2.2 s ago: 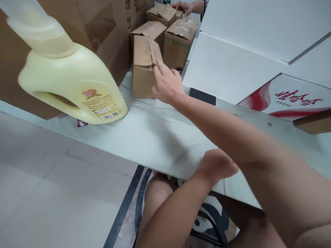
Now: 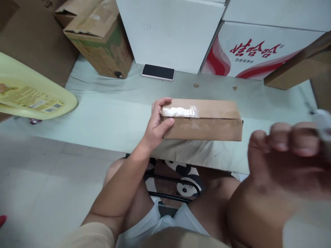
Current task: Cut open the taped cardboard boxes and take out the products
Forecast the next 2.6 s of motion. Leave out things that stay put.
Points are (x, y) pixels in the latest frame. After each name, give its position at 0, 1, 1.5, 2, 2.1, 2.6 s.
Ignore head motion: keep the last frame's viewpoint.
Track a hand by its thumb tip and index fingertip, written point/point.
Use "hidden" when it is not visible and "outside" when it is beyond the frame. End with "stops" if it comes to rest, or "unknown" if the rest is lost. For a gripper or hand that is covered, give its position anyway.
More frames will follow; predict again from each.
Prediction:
white utility knife: (323, 127) (233, 151) (281, 147) hidden hidden hidden
plain brown cardboard box: (202, 120) (211, 122) (208, 124) (204, 124) stops
left hand: (174, 120)/(171, 101) (182, 129)/(178, 106) (180, 129)/(168, 101) (179, 123)/(167, 104) (173, 117)/(168, 108) (167, 123)/(172, 125)
right hand: (329, 142)/(286, 123) (201, 137)/(204, 135) (268, 134)/(272, 134) (245, 124)/(248, 118) (254, 119)/(255, 117) (258, 146)/(219, 136)

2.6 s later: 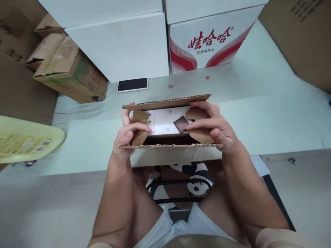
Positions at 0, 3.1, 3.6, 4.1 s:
plain brown cardboard box: (171, 124) (219, 102) stops
white Super Meal chocolate product box: (168, 121) (151, 118) (152, 85) (98, 32)
left hand: (130, 135)/(144, 133) (129, 120)/(146, 126) (128, 99)/(126, 93) (89, 113)/(107, 98)
right hand: (211, 133)/(187, 131) (168, 137)/(178, 107) (166, 115)/(178, 95) (157, 134)/(187, 70)

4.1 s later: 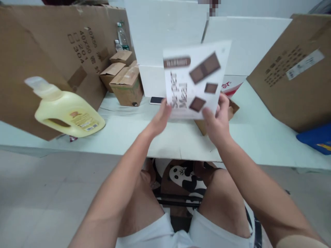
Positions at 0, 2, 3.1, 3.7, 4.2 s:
plain brown cardboard box: (228, 112) (228, 112) (253, 102) (237, 83) (236, 88)
white Super Meal chocolate product box: (194, 81) (234, 88) (234, 88) hidden hidden
left hand: (172, 104)/(175, 101) (198, 130)/(191, 133) (189, 129)/(183, 133) (192, 130)/(186, 134) (180, 129)/(175, 136)

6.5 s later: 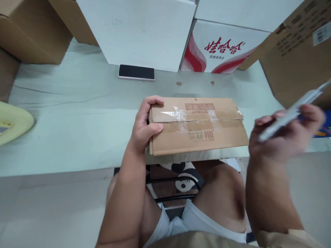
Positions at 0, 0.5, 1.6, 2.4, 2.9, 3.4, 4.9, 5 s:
white utility knife: (292, 112) hidden (265, 154) (268, 146) (247, 121) hidden hidden hidden
cardboard box with green print: (197, 126) (198, 126) (187, 129) (171, 125) (175, 128) (180, 130) (177, 122) (176, 119)
left hand: (164, 128)/(162, 105) (162, 129)/(161, 107) (164, 129)/(158, 105) (159, 126)/(157, 101) (155, 121)/(151, 96) (166, 103)/(144, 112) (295, 151)/(300, 156) (257, 137)/(239, 148)

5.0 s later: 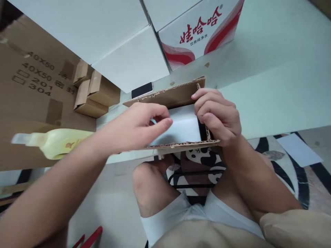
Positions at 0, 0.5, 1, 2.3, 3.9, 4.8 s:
cardboard box with green print: (171, 116) (168, 119) (171, 117) (170, 114) (169, 94) (181, 76)
pale blue product box: (178, 126) (173, 125) (171, 122) (172, 115) (41, 88) (129, 188)
left hand: (171, 124)/(162, 134) (156, 122)/(148, 128) (145, 111)/(149, 107) (145, 133)/(159, 90) (26, 121)/outside (117, 194)/(113, 170)
right hand: (202, 115)/(201, 126) (205, 117)/(201, 127) (204, 116)/(201, 128) (214, 110)/(207, 125) (188, 99)/(206, 92) unknown

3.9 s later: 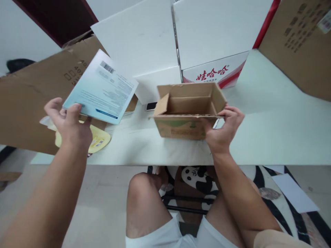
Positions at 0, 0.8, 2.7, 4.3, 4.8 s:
cardboard box with green print: (187, 112) (199, 101) (199, 101) (191, 102) (272, 78)
pale blue product box: (102, 88) (142, 179) (265, 177) (204, 76) (204, 76)
left hand: (85, 108)/(61, 102) (125, 188)/(130, 162) (175, 137)/(177, 139) (183, 136)/(175, 141) (184, 133)/(175, 138)

